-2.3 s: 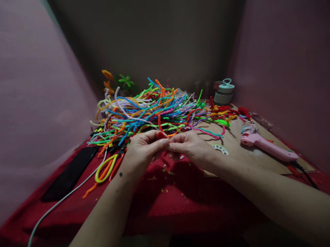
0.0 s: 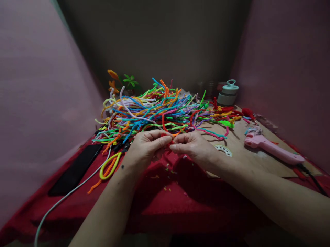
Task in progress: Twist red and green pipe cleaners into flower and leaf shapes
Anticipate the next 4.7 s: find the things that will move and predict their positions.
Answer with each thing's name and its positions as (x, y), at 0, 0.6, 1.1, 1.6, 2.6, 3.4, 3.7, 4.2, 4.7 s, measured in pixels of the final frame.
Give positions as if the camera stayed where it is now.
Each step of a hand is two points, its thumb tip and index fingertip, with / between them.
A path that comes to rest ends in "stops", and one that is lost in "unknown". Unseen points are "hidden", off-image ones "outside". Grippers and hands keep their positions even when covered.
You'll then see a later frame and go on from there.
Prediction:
small red pipe cleaner petal: (168, 139) (169, 135) (174, 130) (179, 125) (174, 130) (171, 136) (171, 139) (175, 141) (172, 142)
left hand: (170, 136)/(171, 138) (169, 132)/(170, 138) (172, 142)/(169, 149) (168, 133)/(167, 138) (173, 137)/(169, 141) (175, 143)/(174, 137) (176, 142)/(173, 140) (176, 141)/(177, 142) (166, 130)/(167, 135)
right hand: (170, 148)/(174, 153) (172, 142)/(176, 148) (175, 137)/(179, 143) (176, 132)/(177, 135) (174, 138)/(178, 144) (171, 146)/(174, 153) (170, 148)/(173, 155) (175, 151)/(176, 156) (172, 151)/(176, 156)

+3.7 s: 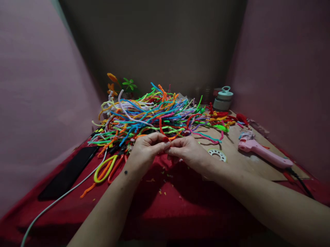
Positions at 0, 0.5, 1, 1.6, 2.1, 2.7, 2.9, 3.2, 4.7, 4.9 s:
small red pipe cleaner petal: (168, 142) (171, 144) (168, 145) (173, 134) (176, 132) (174, 133) (175, 135) (177, 135) (175, 134) (175, 135)
left hand: (172, 145)/(169, 143) (172, 144)/(173, 145) (163, 133)/(164, 139) (169, 140)/(167, 144) (177, 143)/(174, 143) (171, 139)/(170, 136) (170, 140)/(170, 140) (170, 146)/(177, 146) (167, 140)/(169, 149) (168, 140)/(168, 150)
right hand: (166, 151)/(169, 159) (171, 154)/(172, 159) (168, 154)/(172, 159) (171, 141)/(173, 145) (172, 138)/(172, 141) (171, 139)/(169, 140) (171, 140)/(171, 144) (171, 142)/(175, 144) (169, 139)/(170, 138) (168, 141)/(169, 138)

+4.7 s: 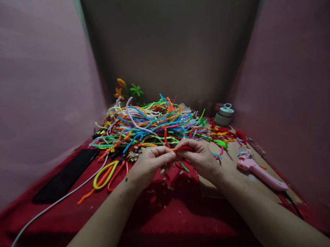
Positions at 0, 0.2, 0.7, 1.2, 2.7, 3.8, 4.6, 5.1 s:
small red pipe cleaner petal: (181, 149) (181, 150) (182, 154) (180, 158) (172, 172) (173, 176) stops
scissors with yellow and red handles: (112, 172) (112, 172) (112, 172) (112, 172) (142, 201) (148, 203) (147, 204) (128, 188)
left hand: (174, 154)/(174, 162) (175, 154)/(173, 163) (173, 154)/(171, 163) (173, 156)/(174, 164) (131, 217)/(151, 193) (141, 213)/(155, 193) (144, 216)/(157, 193) unknown
right hand: (176, 153)/(177, 152) (175, 155)/(176, 152) (180, 155)/(177, 155) (180, 159)/(177, 160) (173, 172)/(171, 171) (173, 179)/(172, 177) (173, 180)/(172, 179) (172, 179)/(170, 174)

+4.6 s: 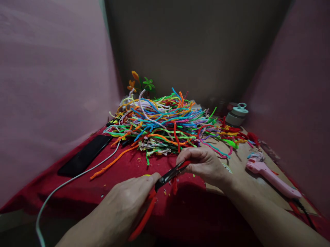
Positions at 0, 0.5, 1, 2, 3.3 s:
small red pipe cleaner petal: (181, 167) (180, 165) (174, 163) (182, 156) (184, 153)
scissors with yellow and red handles: (155, 187) (137, 171) (126, 162) (128, 153) (128, 153)
right hand: (180, 169)/(179, 168) (180, 169)/(178, 164) (177, 164)/(175, 163) (179, 160)/(175, 162) (180, 157)/(179, 159)

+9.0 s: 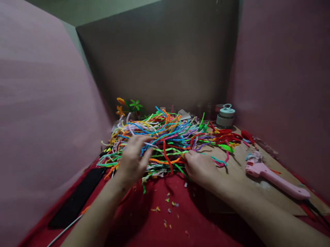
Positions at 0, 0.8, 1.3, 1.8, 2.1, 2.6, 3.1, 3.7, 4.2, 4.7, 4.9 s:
small red pipe cleaner petal: (182, 176) (228, 130) (248, 132) hidden hidden hidden hidden hidden hidden hidden hidden
long red pipe cleaner: hidden hidden hidden hidden (245, 126) (149, 142) (149, 161) (153, 163) (185, 193) (208, 192) (210, 200)
left hand: (149, 149)/(150, 140) (173, 157)/(176, 154) (174, 160)/(176, 154) (174, 160)/(175, 155) (172, 159)/(176, 153) (163, 151)/(171, 152) (138, 143)/(140, 143) (135, 142)/(135, 141) (164, 162)/(164, 161) (173, 165)/(173, 166) (159, 171)/(161, 172)
right hand: (188, 163)/(186, 163) (231, 133)/(234, 131) (248, 129)/(243, 129) (247, 134)/(241, 133) (253, 123)/(250, 123) (179, 159)/(179, 162) (166, 179)/(168, 188) (170, 180)/(171, 187) (176, 168)/(166, 182) (173, 171)/(174, 174) (172, 172)/(177, 174)

